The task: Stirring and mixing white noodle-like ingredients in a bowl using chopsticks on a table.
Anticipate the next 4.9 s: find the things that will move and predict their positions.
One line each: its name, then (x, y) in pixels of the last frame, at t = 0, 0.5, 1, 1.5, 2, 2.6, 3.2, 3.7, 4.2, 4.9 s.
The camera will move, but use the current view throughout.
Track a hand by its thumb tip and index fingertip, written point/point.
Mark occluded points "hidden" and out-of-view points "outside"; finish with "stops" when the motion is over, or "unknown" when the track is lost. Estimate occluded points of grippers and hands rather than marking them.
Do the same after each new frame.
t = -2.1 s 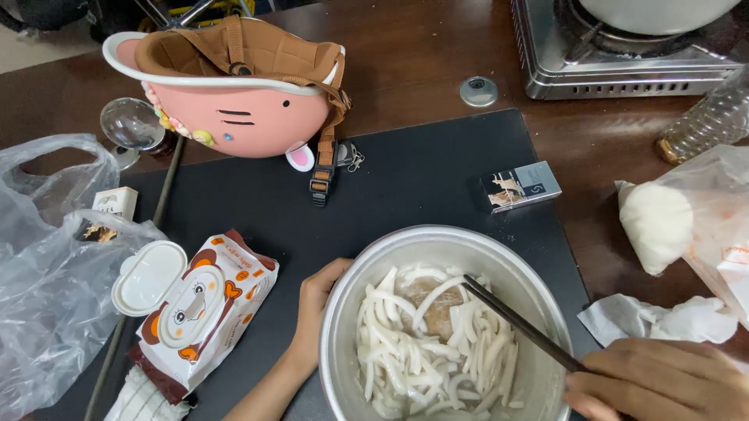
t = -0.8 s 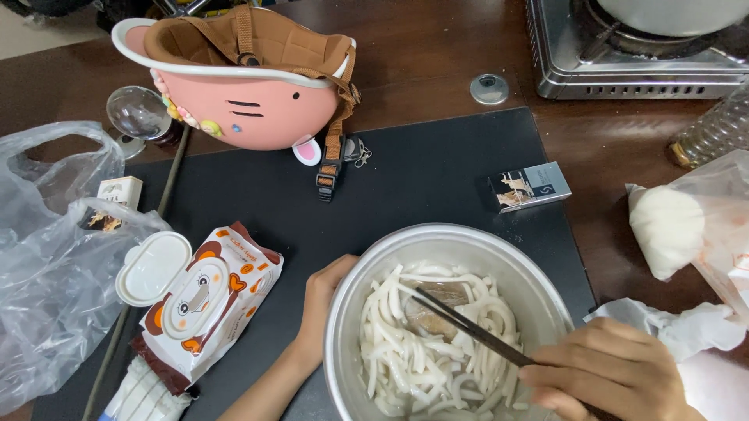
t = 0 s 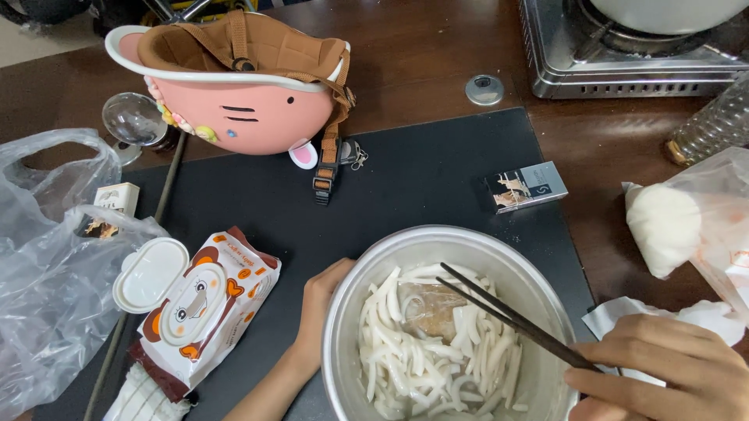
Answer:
pair of dark chopsticks: (550, 343) (534, 344) (536, 340) (527, 346) (513, 359) (539, 367) (529, 353) (534, 350) (576, 347) (536, 359)
right hand: (567, 410)/(570, 376) (534, 398)/(538, 359) (565, 400)/(560, 381) (567, 399)/(563, 391) (552, 396)/(544, 383) (576, 406)/(570, 408) (546, 391)/(551, 381) (558, 411)/(544, 380) (618, 361)/(600, 375) (574, 386)/(570, 391)

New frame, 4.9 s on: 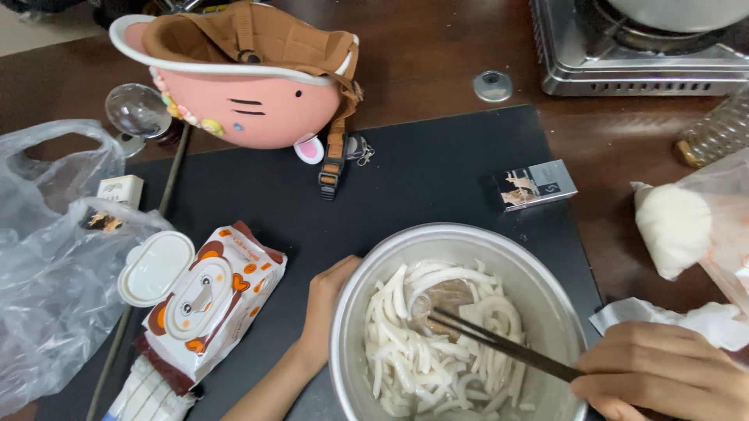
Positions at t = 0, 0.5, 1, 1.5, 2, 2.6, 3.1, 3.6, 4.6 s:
pair of dark chopsticks: (544, 364) (512, 366) (502, 355) (526, 358) (595, 362) (581, 355) (576, 353) (578, 328) (546, 374)
white noodle-like strips: (445, 339) (441, 343) (437, 356) (438, 347) (447, 341) (447, 341) (447, 341) (446, 342) (445, 348)
left hand: (369, 283)/(372, 291) (366, 283)/(362, 297) (365, 285)/(367, 296) (367, 282)/(367, 296) (368, 284)/(359, 297) (364, 284)/(353, 298) (365, 284)/(354, 297) (366, 283)/(360, 297) (367, 284)/(362, 297)
right hand: (584, 391)/(578, 396) (552, 408)/(545, 395) (488, 392)/(500, 371) (565, 406)/(553, 383) (712, 383)/(652, 389) (637, 373)/(603, 367) (632, 336)/(596, 362) (667, 309)/(612, 334) (617, 418)/(602, 420)

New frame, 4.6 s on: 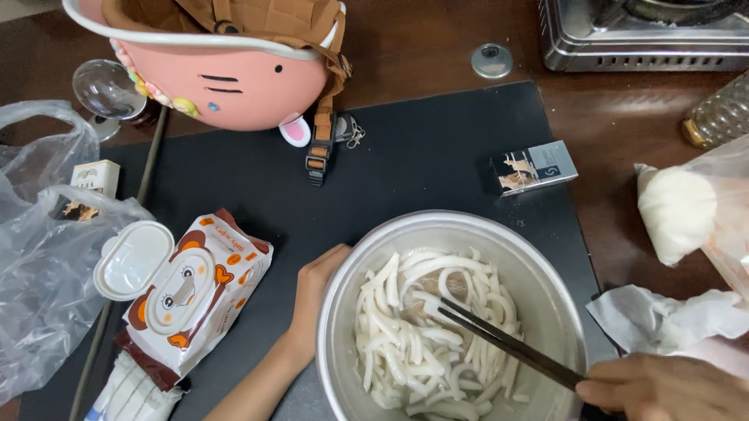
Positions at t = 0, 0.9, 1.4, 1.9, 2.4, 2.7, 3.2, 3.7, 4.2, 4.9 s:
pair of dark chopsticks: (538, 361) (519, 371) (565, 350) (569, 335) (572, 317) (591, 343) (566, 341) (530, 352) (548, 341) (514, 354)
right hand: (610, 406)/(594, 407) outside/(548, 416) (630, 355)/(582, 369) (618, 350)/(573, 352) (613, 321)/(583, 327) (685, 356)/(633, 369) (665, 369)/(610, 366) (603, 391)/(573, 389) (598, 360)/(563, 368) (535, 410)/(535, 383)

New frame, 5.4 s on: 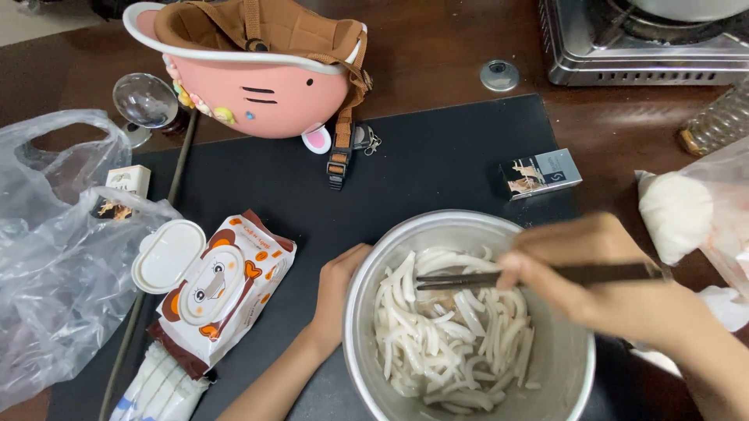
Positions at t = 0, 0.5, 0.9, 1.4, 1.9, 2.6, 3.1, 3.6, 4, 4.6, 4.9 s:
pair of dark chopsticks: (532, 276) (575, 229) (518, 271) (491, 257) (539, 234) (517, 270) (498, 264) (494, 254) (521, 238) (515, 262) (533, 253)
white noodle-like strips: (453, 330) (458, 346) (462, 349) (490, 347) (489, 349) (467, 346) (461, 348) stops
left hand: (379, 269)/(380, 279) (378, 269)/(381, 279) (380, 271)/(379, 282) (385, 294)/(396, 291) (405, 273)/(412, 277) (380, 271)/(374, 285) (377, 271)/(381, 278) stops
right hand: (504, 265)/(508, 293) (547, 186)/(547, 244) (479, 275)/(507, 298) (436, 251)/(472, 288) (489, 195)/(510, 259) (456, 273)/(535, 287) (437, 272)/(518, 272) (436, 254)/(473, 290) (462, 226)/(496, 280) (449, 258)/(511, 272) (463, 261)/(513, 278)

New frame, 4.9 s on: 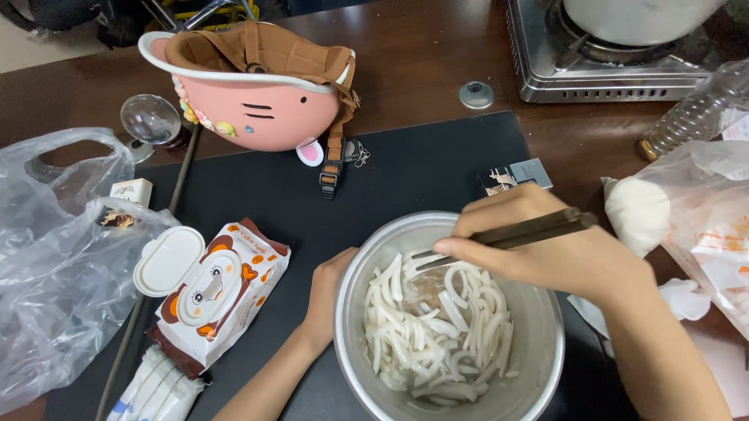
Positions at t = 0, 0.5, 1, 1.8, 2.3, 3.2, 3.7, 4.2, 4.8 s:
pair of dark chopsticks: (497, 240) (492, 248) (482, 265) (517, 223) (496, 240) (531, 191) (594, 211) (691, 363) (591, 267)
right hand: (438, 249)/(483, 264) (442, 275)/(439, 280) (427, 272)/(496, 278) (460, 225)/(493, 253) (443, 234)/(517, 258) (514, 129)/(518, 193) (683, 125)/(625, 194) outside/(713, 381) (530, 281)/(545, 304)

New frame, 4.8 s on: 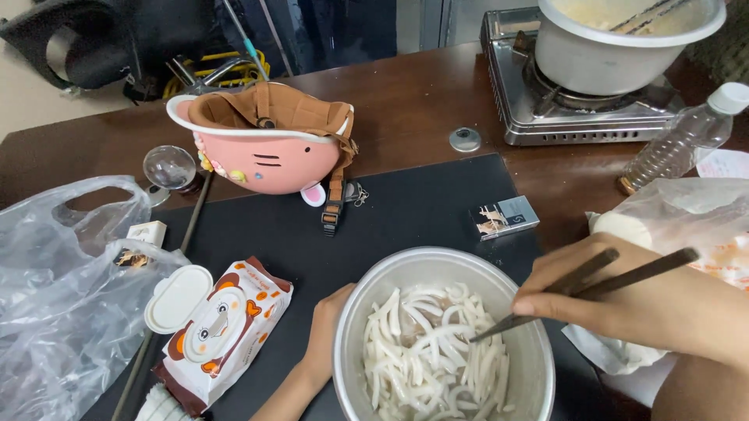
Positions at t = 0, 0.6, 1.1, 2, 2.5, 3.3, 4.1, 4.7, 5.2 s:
pair of dark chopsticks: (568, 295) (580, 328) (483, 361) (517, 380) (460, 325) (565, 350) (492, 259) (515, 243) (505, 240)
right hand: (513, 309)/(529, 331) (523, 322)/(556, 346) (444, 411)/(439, 409) outside (428, 359)/(429, 363) (525, 393)/(519, 391) (456, 279)/(446, 275) (509, 230)/(503, 234) (514, 225)/(494, 214)

